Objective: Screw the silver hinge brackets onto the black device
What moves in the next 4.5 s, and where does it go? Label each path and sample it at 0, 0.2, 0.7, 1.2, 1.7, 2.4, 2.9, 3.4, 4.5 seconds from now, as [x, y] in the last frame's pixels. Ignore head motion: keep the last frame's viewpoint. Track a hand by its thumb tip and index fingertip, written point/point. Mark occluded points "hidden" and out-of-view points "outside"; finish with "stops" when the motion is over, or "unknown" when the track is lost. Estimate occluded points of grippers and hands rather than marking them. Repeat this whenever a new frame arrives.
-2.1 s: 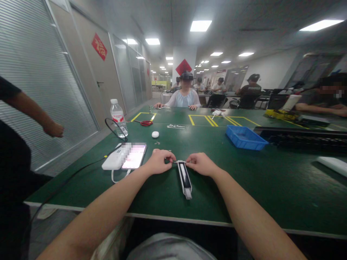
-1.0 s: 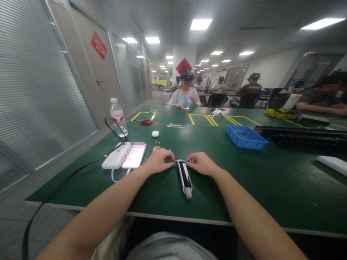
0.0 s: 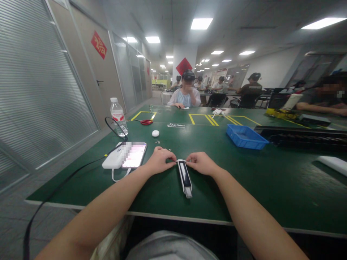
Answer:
left hand: [174, 163]/[175, 162] [175, 163]/[175, 162] [175, 164]/[177, 159] [168, 160]/[176, 153] [169, 159]/[174, 156] [171, 156]/[176, 153] [178, 160]/[181, 161] [179, 163]/[184, 162] [180, 160]/[180, 160]

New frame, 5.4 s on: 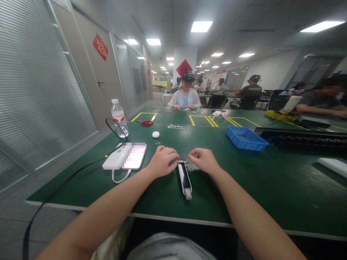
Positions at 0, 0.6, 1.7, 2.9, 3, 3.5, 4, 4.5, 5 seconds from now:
right hand: [189, 156]/[190, 158] [191, 161]/[192, 163] [190, 162]/[191, 165] [188, 164]/[191, 166] [188, 164]/[190, 165] [188, 163]/[190, 165] [187, 164]/[190, 165] [187, 164]/[190, 165] [185, 164]/[187, 166]

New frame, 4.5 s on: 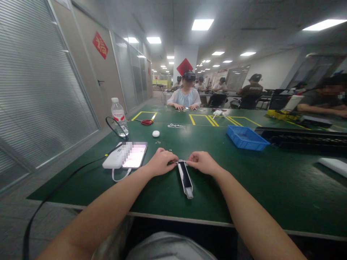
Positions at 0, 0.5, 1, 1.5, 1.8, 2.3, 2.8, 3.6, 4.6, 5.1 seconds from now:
left hand: [175, 164]/[178, 163] [174, 165]/[176, 164] [174, 165]/[177, 163] [175, 163]/[178, 163] [174, 165]/[177, 161] [159, 156]/[165, 151] [171, 159]/[173, 152] [169, 157]/[170, 160] [169, 160]/[171, 161] [172, 160]/[172, 161]

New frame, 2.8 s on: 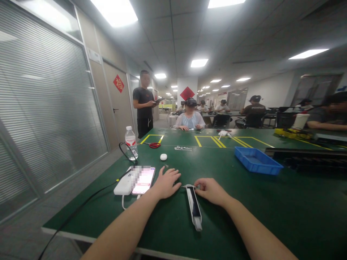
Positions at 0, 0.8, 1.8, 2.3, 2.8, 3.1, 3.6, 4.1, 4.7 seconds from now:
left hand: [181, 184]/[182, 176] [178, 182]/[180, 185] [179, 185]/[181, 187] [181, 186]/[182, 187] [181, 186]/[180, 185] [182, 186]/[182, 186] [183, 188]/[183, 186] [183, 187]/[183, 187] [183, 188]/[184, 184]

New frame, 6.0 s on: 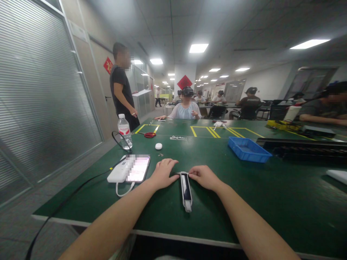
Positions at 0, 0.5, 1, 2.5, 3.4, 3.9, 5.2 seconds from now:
left hand: [179, 176]/[179, 163] [167, 171]/[168, 164] [163, 169]/[166, 162] [160, 170]/[165, 170] [179, 167]/[181, 165] [184, 170]/[181, 166] [179, 176]/[179, 175]
right hand: [190, 175]/[189, 177] [189, 176]/[189, 177] [190, 176]/[189, 177] [190, 176]/[189, 177] [190, 174]/[188, 173] [186, 172]/[186, 173] [195, 173]/[197, 173]

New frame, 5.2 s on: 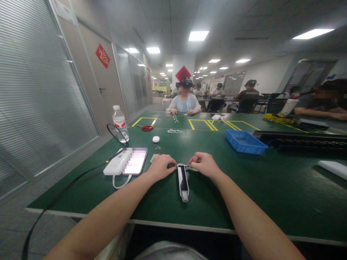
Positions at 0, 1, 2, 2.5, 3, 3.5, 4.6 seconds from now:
right hand: [192, 165]/[194, 165] [193, 165]/[190, 162] [190, 165]/[188, 160] [189, 166]/[188, 161] [189, 167]/[189, 161] [188, 165]/[189, 161] [189, 168]/[187, 167]

